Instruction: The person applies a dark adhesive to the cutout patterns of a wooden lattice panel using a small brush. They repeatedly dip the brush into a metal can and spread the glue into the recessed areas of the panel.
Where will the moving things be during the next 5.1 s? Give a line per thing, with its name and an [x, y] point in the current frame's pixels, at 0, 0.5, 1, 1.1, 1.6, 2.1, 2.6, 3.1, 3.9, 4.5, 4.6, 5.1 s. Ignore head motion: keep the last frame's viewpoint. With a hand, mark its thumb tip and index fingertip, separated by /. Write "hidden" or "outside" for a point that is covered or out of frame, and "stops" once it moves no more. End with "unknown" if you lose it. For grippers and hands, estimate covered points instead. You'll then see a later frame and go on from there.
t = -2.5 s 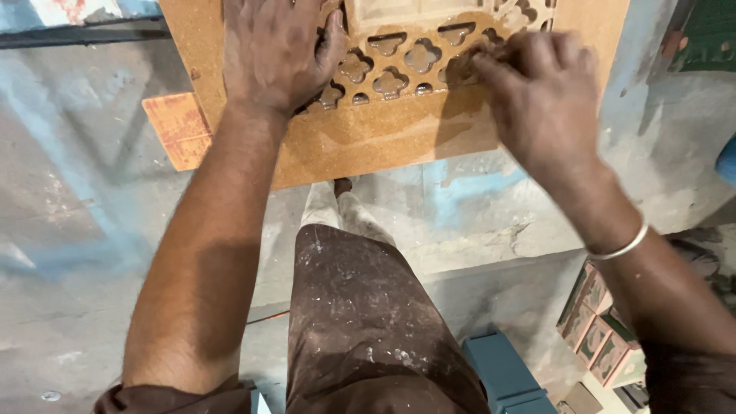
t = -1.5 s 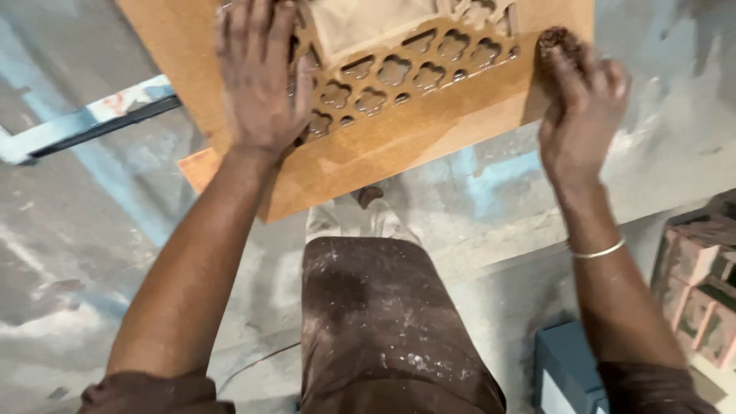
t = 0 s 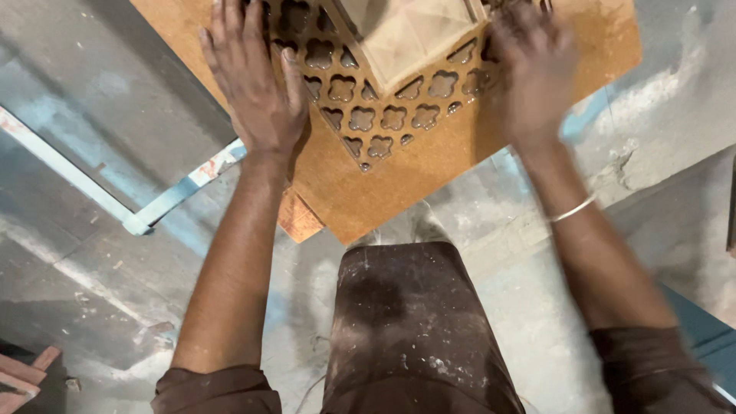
stained patterned cloth wad: [504, 25] [474, 31] [375, 121] [375, 120] [385, 153] [547, 136] outside hidden outside hidden hidden hidden
left hand: [282, 43]/outside [283, 43]/outside [272, 51]/outside [272, 52]/outside [277, 54]/outside [282, 49]/outside [443, 21]/[382, 5] outside outside outside outside outside
right hand: [494, 58]/[486, 25] [476, 66]/[462, 27] [414, 132]/[370, 103] [418, 128]/[370, 99] [433, 170]/[390, 150] [552, 104]/[524, 85] outside unknown

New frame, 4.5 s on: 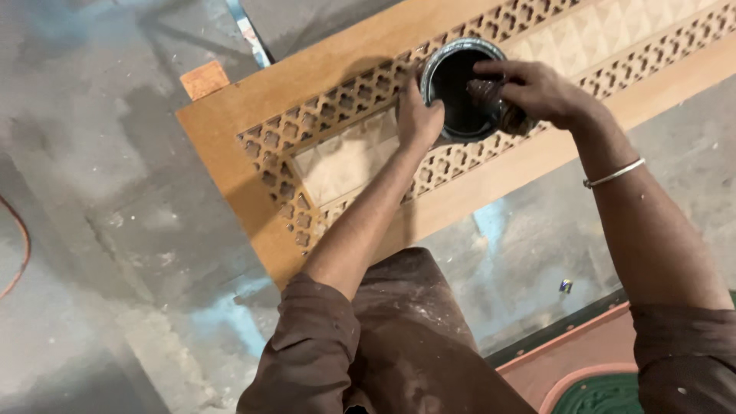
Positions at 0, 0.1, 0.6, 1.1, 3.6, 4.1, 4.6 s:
stained patterned cloth wad: [501, 106] [513, 97] [556, 59] [528, 66] [315, 227] [318, 229] [324, 233]
open metal can: [463, 92] [472, 88] [494, 65] [492, 73] hidden hidden hidden
left hand: [438, 103]/[410, 64] [446, 99]/[416, 60] [472, 81]/[436, 54] [478, 78]/[435, 75] unknown
right hand: [504, 91]/[483, 77] [518, 77]/[488, 73] [544, 56]/[528, 43] [528, 74]/[525, 68] [318, 231]/[315, 224] [325, 233]/[318, 225] [334, 242]/[318, 233]

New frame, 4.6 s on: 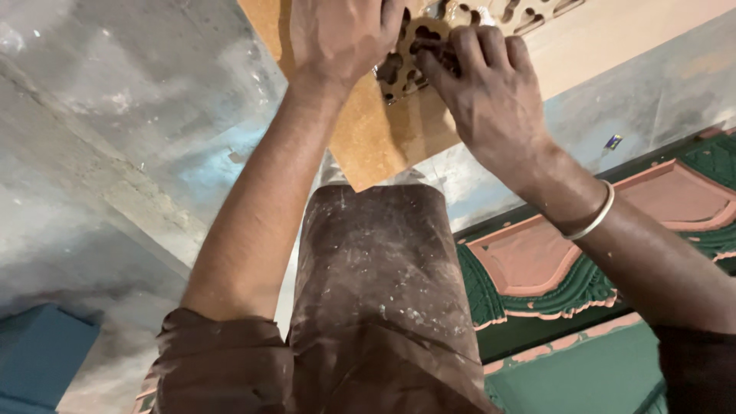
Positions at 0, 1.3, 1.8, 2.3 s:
stained patterned cloth wad: [437, 58] [429, 88] [422, 81] [420, 73]
right hand: [457, 79]/[424, 57] [443, 119]/[420, 89] [418, 96]/[425, 65] [440, 105]/[431, 75]

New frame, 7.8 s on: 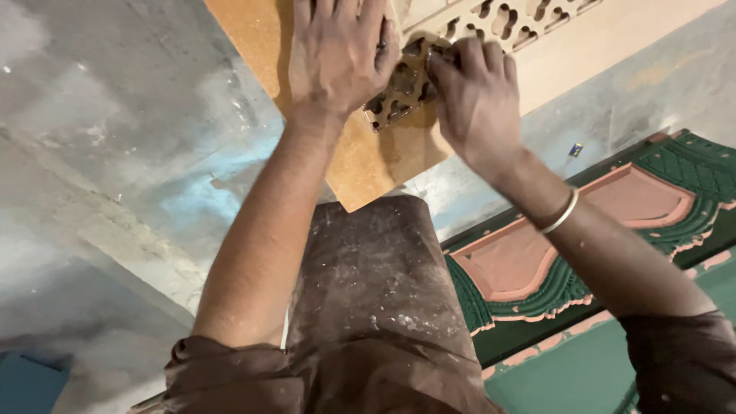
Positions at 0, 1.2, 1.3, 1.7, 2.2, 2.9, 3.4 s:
stained patterned cloth wad: [442, 62] [450, 73] [445, 66] [451, 58] [724, 69] outside outside
right hand: [444, 79]/[433, 52] [467, 83]/[435, 66] [468, 93]/[440, 80] [471, 70]/[450, 57] outside/[700, 39] outside outside

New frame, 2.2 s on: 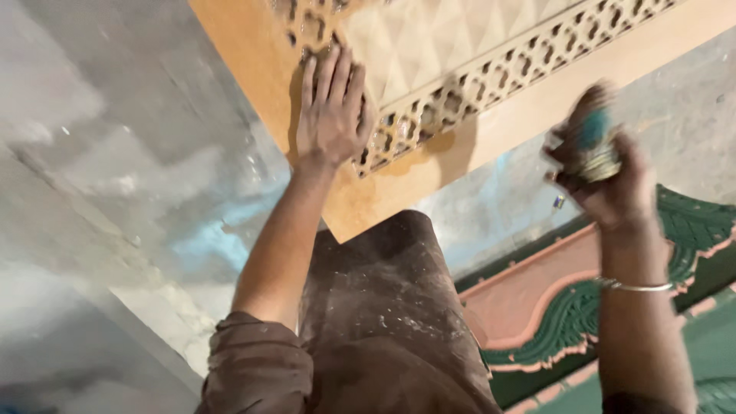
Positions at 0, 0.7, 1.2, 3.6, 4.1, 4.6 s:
stained patterned cloth wad: [591, 136] outside outside [455, 167] [364, 184] [333, 169]
left hand: [364, 103]/[354, 67] [368, 99]/[358, 58] [282, 106]/[242, 82] [347, 111]/[365, 103] [326, 104]/[342, 93] [341, 52]/[359, 45]
right hand: [617, 131]/[575, 117] outside outside [446, 188]/[457, 161] [351, 219]/[369, 172] [353, 171]/[377, 156]

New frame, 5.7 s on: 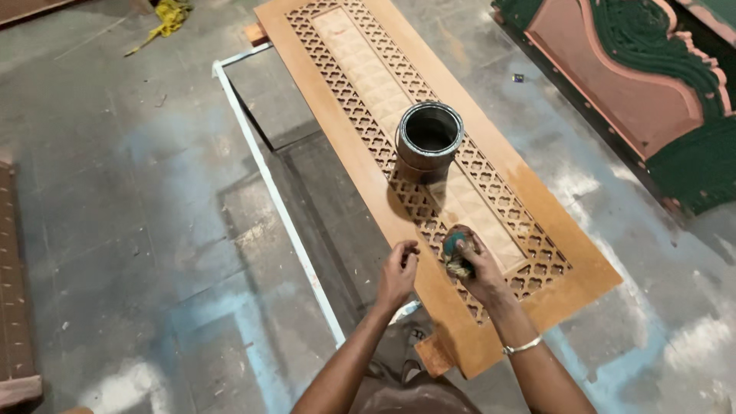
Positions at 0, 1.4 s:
stained patterned cloth wad: [458, 252] [430, 110]
left hand: [414, 253]/[414, 244] [387, 133]/[394, 131]
right hand: [461, 243]/[457, 230] [419, 109]/[428, 109]

